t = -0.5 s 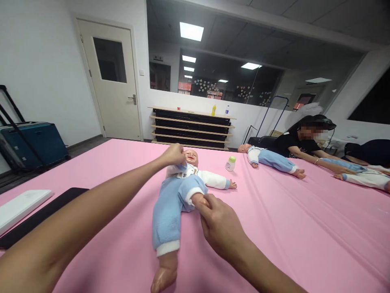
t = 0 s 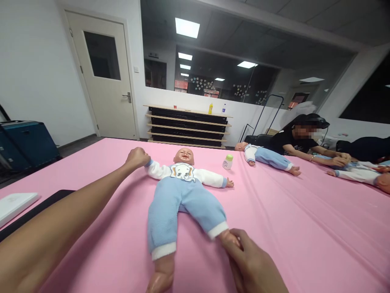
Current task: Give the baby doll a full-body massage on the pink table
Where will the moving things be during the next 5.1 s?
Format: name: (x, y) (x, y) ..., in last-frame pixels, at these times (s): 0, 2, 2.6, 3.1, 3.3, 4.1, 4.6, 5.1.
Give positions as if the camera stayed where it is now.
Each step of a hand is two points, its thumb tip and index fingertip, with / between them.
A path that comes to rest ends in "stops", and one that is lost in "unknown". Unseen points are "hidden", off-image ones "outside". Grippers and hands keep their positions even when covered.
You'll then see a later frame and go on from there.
baby doll in white top and blue pants: (182, 189) (184, 190) (191, 193) (187, 190) (186, 191) (182, 201) (180, 212) (183, 215)
left hand: (149, 158)/(146, 159) (162, 286)/(173, 258) (155, 282)/(154, 286) unknown
right hand: (237, 255)/(219, 238) (211, 285)/(200, 265) (220, 291)/(218, 291) (205, 292)/(207, 290) unknown

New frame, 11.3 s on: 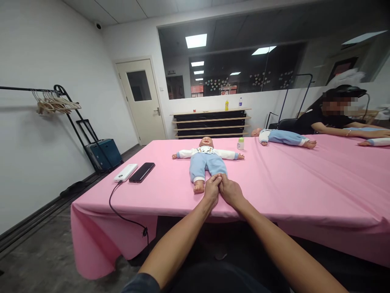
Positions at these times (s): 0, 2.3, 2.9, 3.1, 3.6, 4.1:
right hand: (221, 181)/(221, 179) (224, 180)/(225, 181) (221, 183)/(223, 176) (213, 186)/(212, 178) (199, 180)/(198, 175) (196, 183)/(195, 173)

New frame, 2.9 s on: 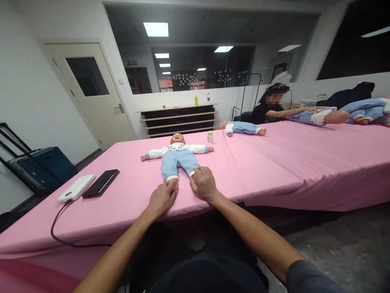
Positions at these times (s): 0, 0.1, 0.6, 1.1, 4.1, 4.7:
left hand: (176, 191)/(177, 181) (176, 188)/(176, 179) (167, 180)/(169, 174) (165, 179)/(170, 176) (169, 181)/(169, 175) (168, 179)/(171, 178)
right hand: (192, 178)/(194, 171) (184, 183)/(183, 175) (169, 180)/(169, 174) (166, 184)/(165, 174) (170, 182)/(166, 174) (169, 181)/(167, 176)

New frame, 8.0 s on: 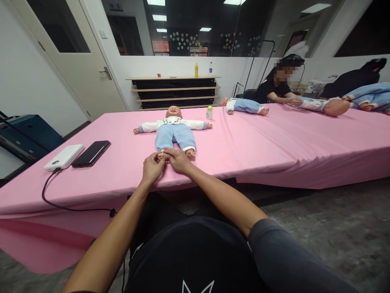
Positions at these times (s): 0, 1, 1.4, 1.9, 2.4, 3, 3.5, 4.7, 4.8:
left hand: (166, 159)/(164, 153) (165, 159)/(163, 153) (165, 160)/(163, 153) (165, 159)/(164, 153) (166, 160)/(164, 153) (166, 160)/(164, 153) (166, 157)/(164, 153) (178, 159)/(180, 156) (181, 160)/(181, 155)
right hand: (166, 154)/(161, 150) (167, 155)/(162, 150) (167, 155)/(162, 150) (166, 155)/(162, 151) (167, 155)/(162, 151) (166, 155)/(162, 151) (168, 156)/(160, 151) (182, 160)/(183, 157) (182, 160)/(183, 157)

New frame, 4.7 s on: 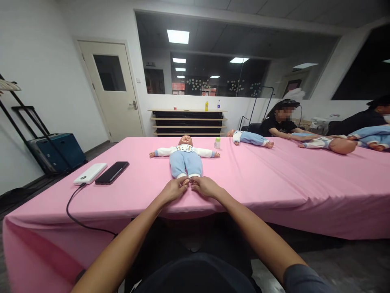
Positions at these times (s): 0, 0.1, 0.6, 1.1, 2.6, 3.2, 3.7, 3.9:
right hand: (192, 187)/(192, 183) (191, 186)/(193, 184) (194, 182)/(196, 179) (195, 183)/(193, 179) (196, 181)/(197, 178) (194, 183)/(197, 180) (196, 180)/(197, 180) (193, 184)/(197, 179)

